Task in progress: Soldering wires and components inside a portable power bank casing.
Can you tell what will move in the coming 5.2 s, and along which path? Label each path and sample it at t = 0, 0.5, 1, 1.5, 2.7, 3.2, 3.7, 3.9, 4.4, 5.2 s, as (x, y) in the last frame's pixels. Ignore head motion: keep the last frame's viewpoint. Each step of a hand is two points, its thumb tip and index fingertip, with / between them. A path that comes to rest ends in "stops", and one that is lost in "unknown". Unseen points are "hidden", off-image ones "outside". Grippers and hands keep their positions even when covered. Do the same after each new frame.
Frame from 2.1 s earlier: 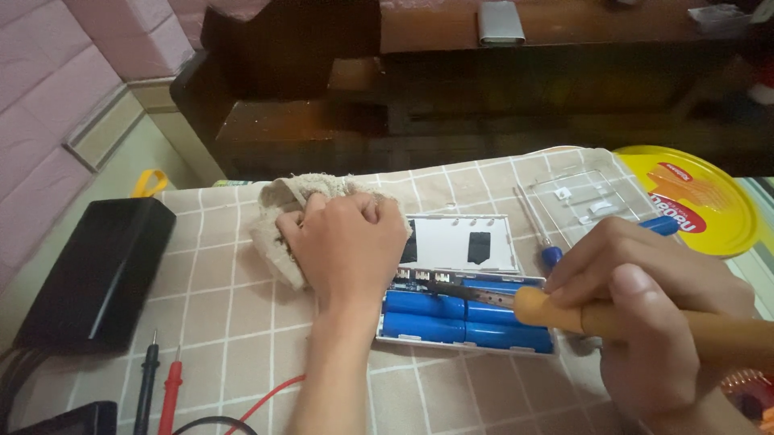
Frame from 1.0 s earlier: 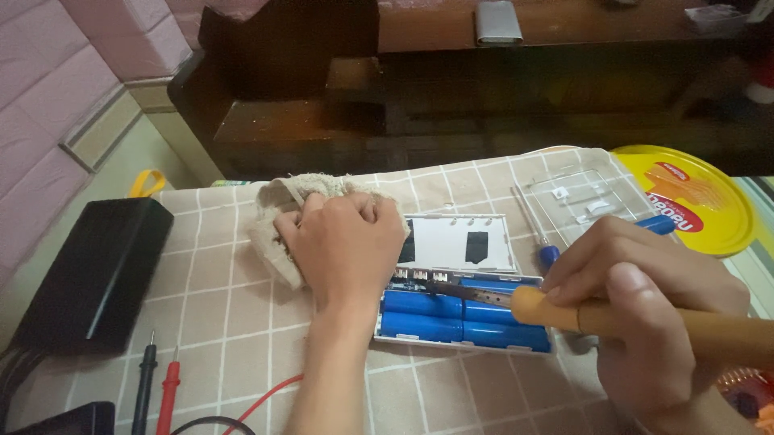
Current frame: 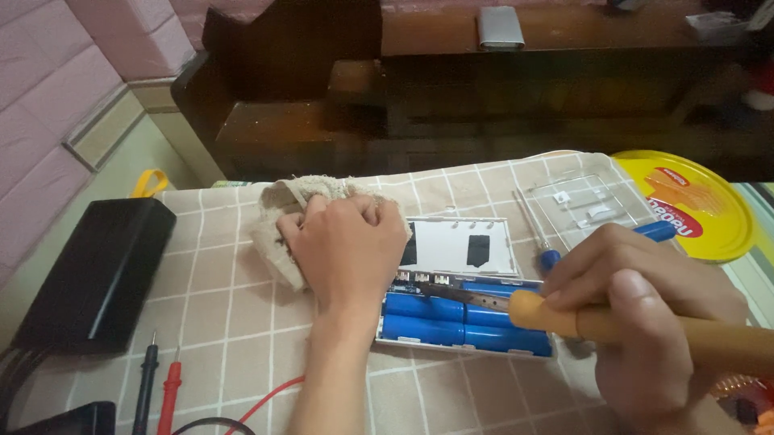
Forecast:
right hand: (615, 272)/(561, 313) (602, 271)/(550, 315) (590, 271)/(543, 308) (595, 269)/(548, 307) (596, 268)/(546, 308) (599, 276)/(549, 308) (600, 265)/(552, 309) stops

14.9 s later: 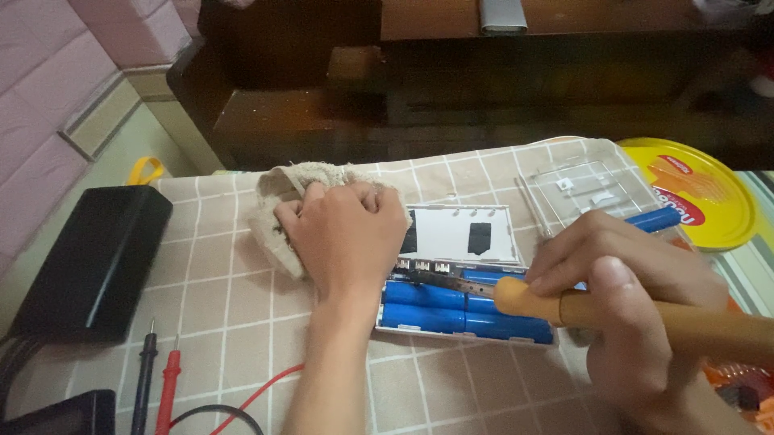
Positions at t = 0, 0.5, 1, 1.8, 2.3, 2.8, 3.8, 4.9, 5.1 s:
soldering iron with wooden handle: (574, 309) (575, 309) (576, 309) (575, 311) (585, 308) (592, 307) (588, 305) (588, 311) (593, 313)
left hand: (376, 190)/(384, 226) (378, 193)/(384, 230) (376, 192)/(383, 223) (372, 201)/(378, 242) (379, 197)/(373, 243) (373, 202)/(382, 241) (378, 190)/(378, 221) (379, 193)/(381, 220) (381, 194)/(379, 226)
right hand: (598, 262)/(547, 300) (602, 264)/(550, 299) (602, 266)/(547, 301) (580, 264)/(539, 307) (594, 264)/(549, 302) (590, 257)/(551, 304) (596, 256)/(548, 301) (596, 263)/(551, 308) (605, 266)/(554, 310)

